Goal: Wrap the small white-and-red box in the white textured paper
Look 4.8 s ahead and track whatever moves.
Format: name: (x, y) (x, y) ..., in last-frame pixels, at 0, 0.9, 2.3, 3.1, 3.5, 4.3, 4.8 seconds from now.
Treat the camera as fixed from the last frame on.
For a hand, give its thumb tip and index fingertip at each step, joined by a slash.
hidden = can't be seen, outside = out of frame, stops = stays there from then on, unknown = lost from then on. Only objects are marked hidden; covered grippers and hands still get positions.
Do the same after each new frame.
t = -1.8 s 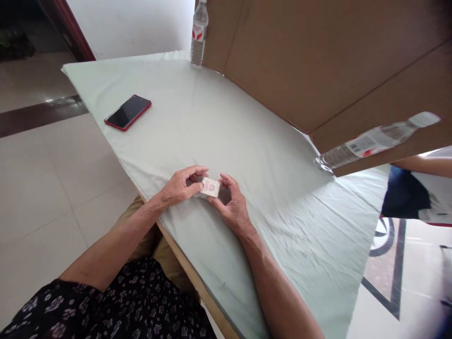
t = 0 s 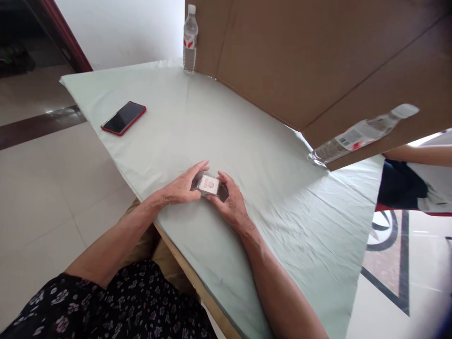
small white-and-red box: (208, 186) (208, 185) (207, 186) (208, 183) (214, 186) (212, 195) (208, 192)
white textured wrapping paper: (207, 186) (207, 186) (207, 186) (207, 181) (217, 178) (221, 179) (215, 175)
left hand: (199, 193)/(207, 160) (197, 194)/(209, 163) (197, 193)/(210, 164) (199, 191)/(212, 161) (203, 193)/(210, 163) (209, 188)/(213, 183) (205, 187)/(211, 170)
right hand: (208, 195)/(215, 172) (207, 195)/(215, 173) (215, 189)/(215, 176) (219, 168)/(214, 171) (232, 147)/(228, 152) (246, 140)/(240, 144) (213, 168)/(223, 177)

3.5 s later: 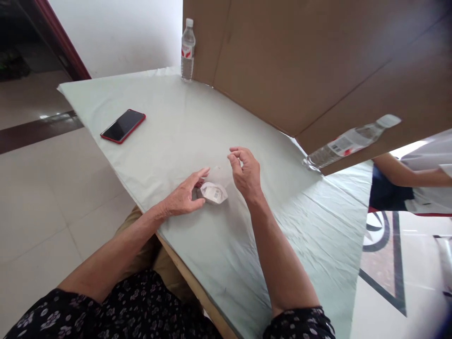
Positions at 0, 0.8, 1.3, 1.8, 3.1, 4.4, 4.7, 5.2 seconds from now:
small white-and-red box: (214, 194) (212, 203) (209, 200) (209, 198) (209, 192) stops
white textured wrapping paper: (217, 186) (221, 187) (215, 183) (214, 184) (215, 175) (212, 189) (210, 193) (209, 193)
left hand: (203, 201)/(210, 171) (209, 196)/(213, 191) (206, 196)/(211, 178) (204, 190)/(205, 170) (183, 173)/(180, 179) (198, 183)/(201, 187) (191, 203)/(197, 192) (195, 216)/(203, 183)
right hand: (231, 156)/(227, 160) (244, 150)/(238, 153) (213, 176)/(223, 185) (235, 181)/(233, 188) (242, 178)/(241, 185) (215, 224)/(207, 217) (221, 210)/(218, 211) (209, 197)/(211, 173)

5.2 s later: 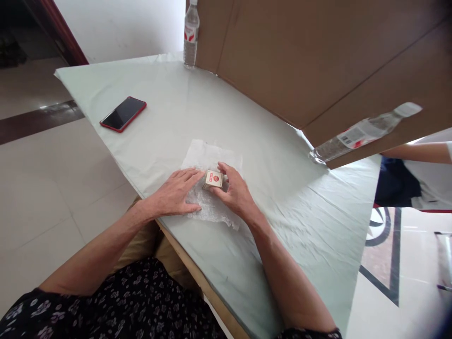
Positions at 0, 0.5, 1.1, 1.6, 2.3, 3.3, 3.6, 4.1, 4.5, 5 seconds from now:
small white-and-red box: (214, 180) (269, 187) (274, 194) (274, 194) (274, 194) (228, 179) (209, 182) (209, 182) (210, 183) (214, 183)
white textured wrapping paper: (213, 184) (212, 183) (212, 183) (211, 180) (213, 180) (210, 181) (210, 181) (210, 181) (210, 181) (215, 169)
left hand: (198, 206)/(206, 174) (200, 205)/(205, 173) (201, 193)/(208, 168) (203, 196)/(206, 165) (206, 198)/(213, 175) (201, 205)/(206, 168) (197, 207)/(205, 171) (189, 212)/(199, 187) (189, 205)/(194, 206) (203, 178)/(203, 180)
right hand: (213, 188)/(215, 163) (261, 190)/(274, 174) (238, 195)/(243, 176) (211, 199)/(220, 173) (212, 202)/(219, 173) (224, 187)/(228, 170) (209, 192)/(209, 170) (210, 191)/(211, 171) (210, 191)/(210, 172) (220, 195)/(221, 176)

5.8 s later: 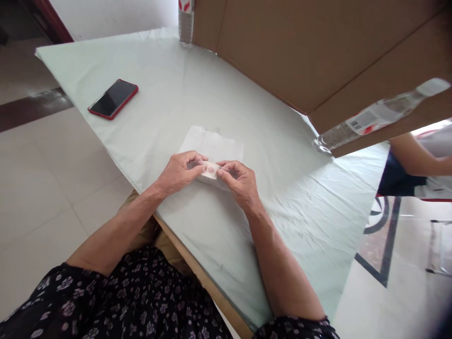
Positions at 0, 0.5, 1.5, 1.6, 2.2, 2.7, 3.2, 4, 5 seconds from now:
white textured wrapping paper: (213, 155) (213, 159) (214, 157) (213, 157) (210, 157) (211, 156) (215, 155) (219, 156) (223, 163)
left hand: (208, 167)/(202, 168) (206, 168)/(201, 170) (204, 168)/(202, 168) (199, 167)/(200, 164) (183, 162)/(178, 153) (191, 166)/(186, 163) (198, 162)/(194, 163) (201, 157)/(197, 160) (208, 175)/(210, 174)
right hand: (218, 171)/(221, 175) (218, 171)/(221, 175) (209, 183)/(202, 180) (208, 183)/(201, 179) (202, 179)/(197, 173) (203, 177)/(198, 173) (203, 178)/(197, 171) (204, 182)/(202, 177) (239, 182)/(245, 175)

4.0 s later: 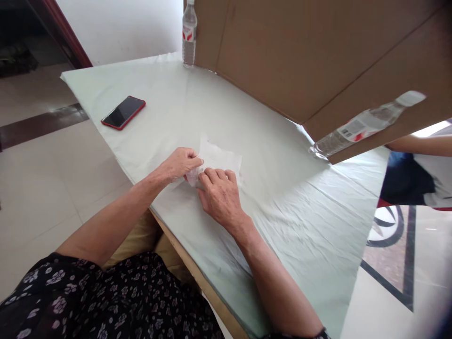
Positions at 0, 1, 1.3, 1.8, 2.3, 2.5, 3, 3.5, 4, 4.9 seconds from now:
left hand: (200, 163)/(197, 165) (206, 179)/(208, 179) (208, 181)/(208, 179) (209, 180)/(208, 181) (209, 181)/(210, 182) (207, 183)/(211, 176) (207, 180)/(211, 164) (207, 180)/(214, 175) (208, 180)/(215, 173) (207, 180)/(211, 179)
right hand: (203, 186)/(201, 181) (236, 186)/(242, 181) (223, 179)/(235, 168) (221, 177)/(234, 160) (213, 174)/(228, 158) (213, 181)/(219, 161) (214, 188)/(210, 160) (218, 169)/(216, 155) (211, 159)/(217, 158) (209, 156)/(210, 156)

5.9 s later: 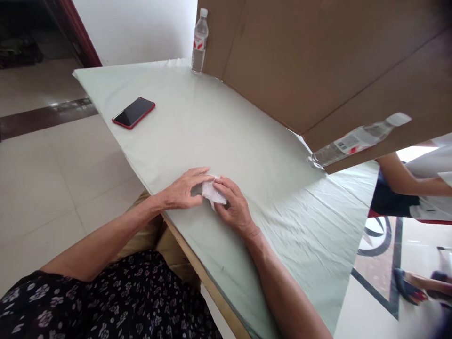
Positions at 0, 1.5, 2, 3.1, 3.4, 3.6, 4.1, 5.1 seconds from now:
white textured wrapping paper: (213, 192) (212, 181) (212, 183) stops
left hand: (200, 193)/(215, 179) (211, 187)/(212, 164) (212, 188)/(216, 166) (213, 184)/(216, 167) (214, 184)/(217, 169) (214, 183)/(219, 174) (215, 180)/(217, 177) (212, 177)/(215, 175)
right hand: (214, 199)/(210, 184) (211, 190)/(218, 178) (212, 186)/(212, 179) (223, 177)/(222, 169) (221, 174)/(219, 170) (220, 172)/(218, 168) (220, 168)/(220, 169) (207, 197)/(223, 165)

